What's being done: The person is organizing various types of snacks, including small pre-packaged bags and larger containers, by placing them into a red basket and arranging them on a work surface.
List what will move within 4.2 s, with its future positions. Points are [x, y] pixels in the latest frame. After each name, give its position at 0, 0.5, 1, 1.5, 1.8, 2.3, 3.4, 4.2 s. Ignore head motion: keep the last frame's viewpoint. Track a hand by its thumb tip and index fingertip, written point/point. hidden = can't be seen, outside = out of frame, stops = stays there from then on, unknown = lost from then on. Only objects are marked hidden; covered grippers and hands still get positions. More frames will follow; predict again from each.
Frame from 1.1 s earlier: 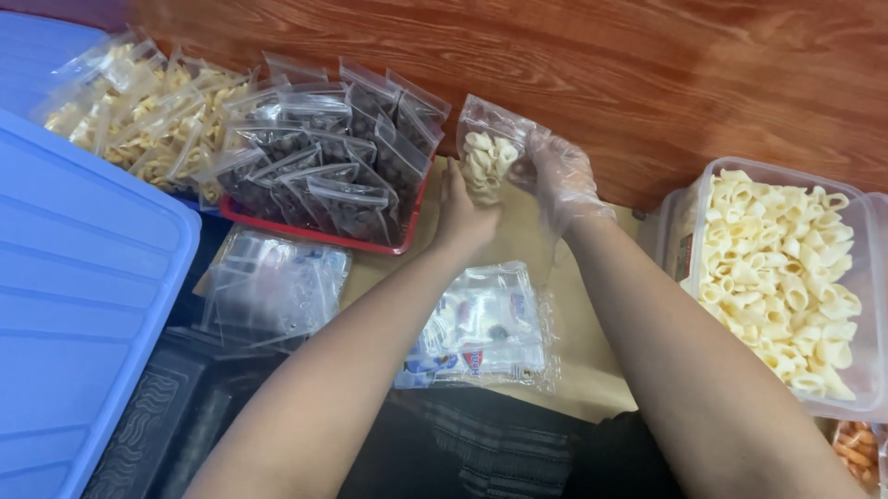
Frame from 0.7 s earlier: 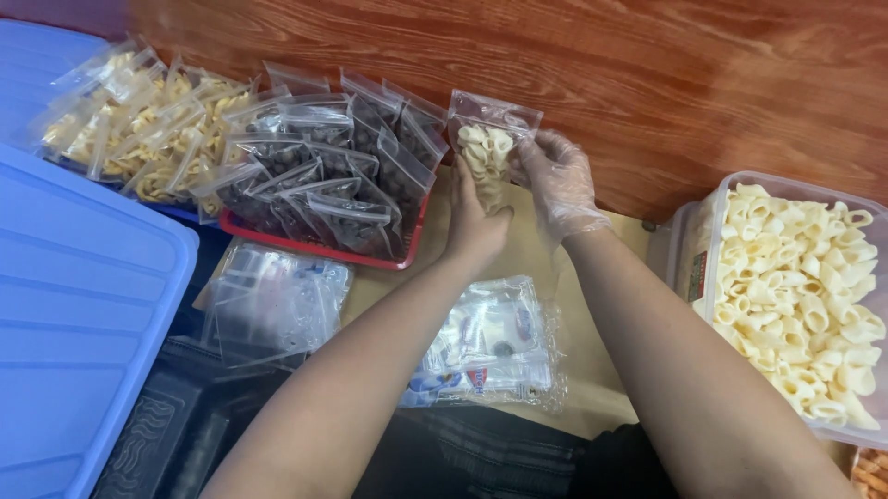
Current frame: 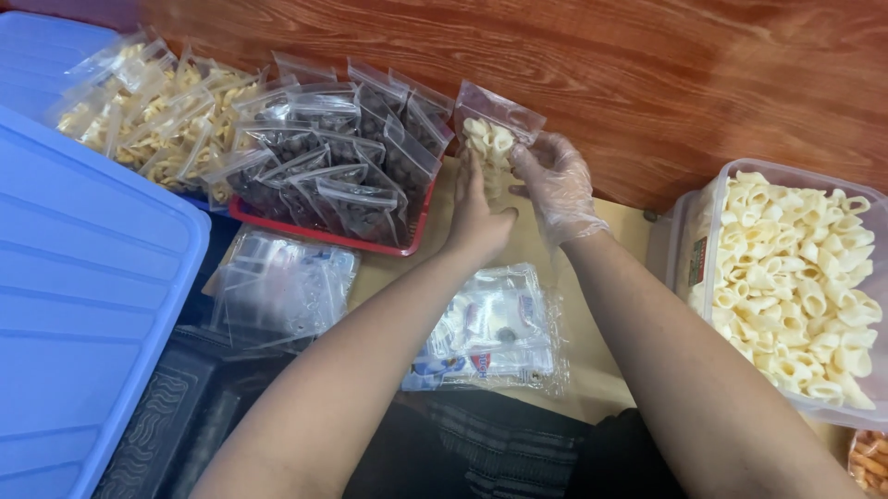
empty clear zip bag: hidden hidden hidden hidden hidden hidden [588, 264] [711, 241]
left hand: [512, 210]/[470, 146] [510, 209]/[483, 147] [514, 213]/[488, 142] [509, 223]/[477, 165] [522, 305]/[501, 237] [496, 357]/[495, 270] [524, 243]/[514, 203] [740, 240]/[736, 206]
right hand: [509, 146]/[524, 138] [513, 124]/[515, 130] [512, 126]/[510, 136] [539, 145]/[544, 150] [529, 220]/[539, 214] [536, 314]/[538, 269] [659, 243]/[648, 234] [776, 336]/[808, 250]

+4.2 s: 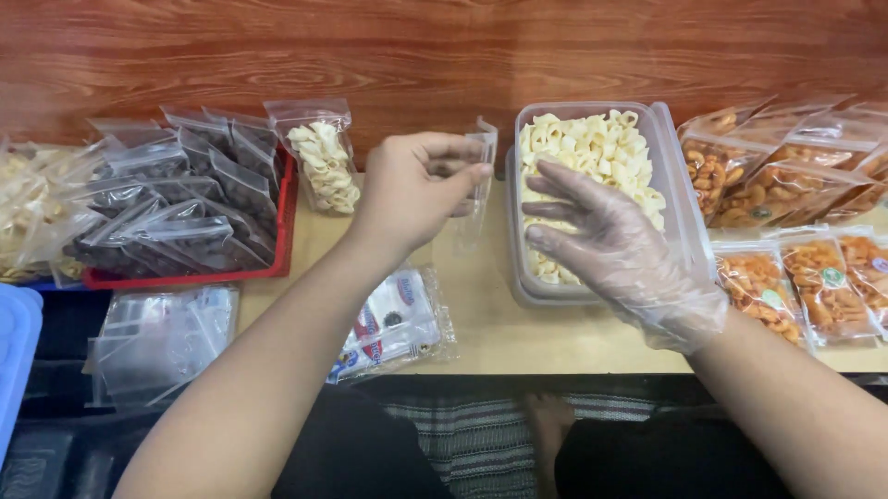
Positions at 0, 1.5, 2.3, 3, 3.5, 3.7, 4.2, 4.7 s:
empty clear zip bag: [475, 180] [484, 201] [486, 199] [484, 202] [485, 206] [480, 207] [469, 198] [471, 211]
left hand: [488, 172]/[485, 146] [509, 192]/[491, 168] [509, 188]/[496, 165] [509, 203]/[497, 173] [509, 214]/[515, 188] [504, 224]/[517, 199] [500, 222]/[492, 216] [493, 215]/[490, 242]
right hand: [536, 241]/[541, 165] [488, 214]/[480, 161] [498, 205]/[492, 165] [490, 209]/[484, 169] [514, 240]/[512, 170] [515, 246]/[515, 175] [509, 226]/[494, 186] [500, 221]/[492, 195]

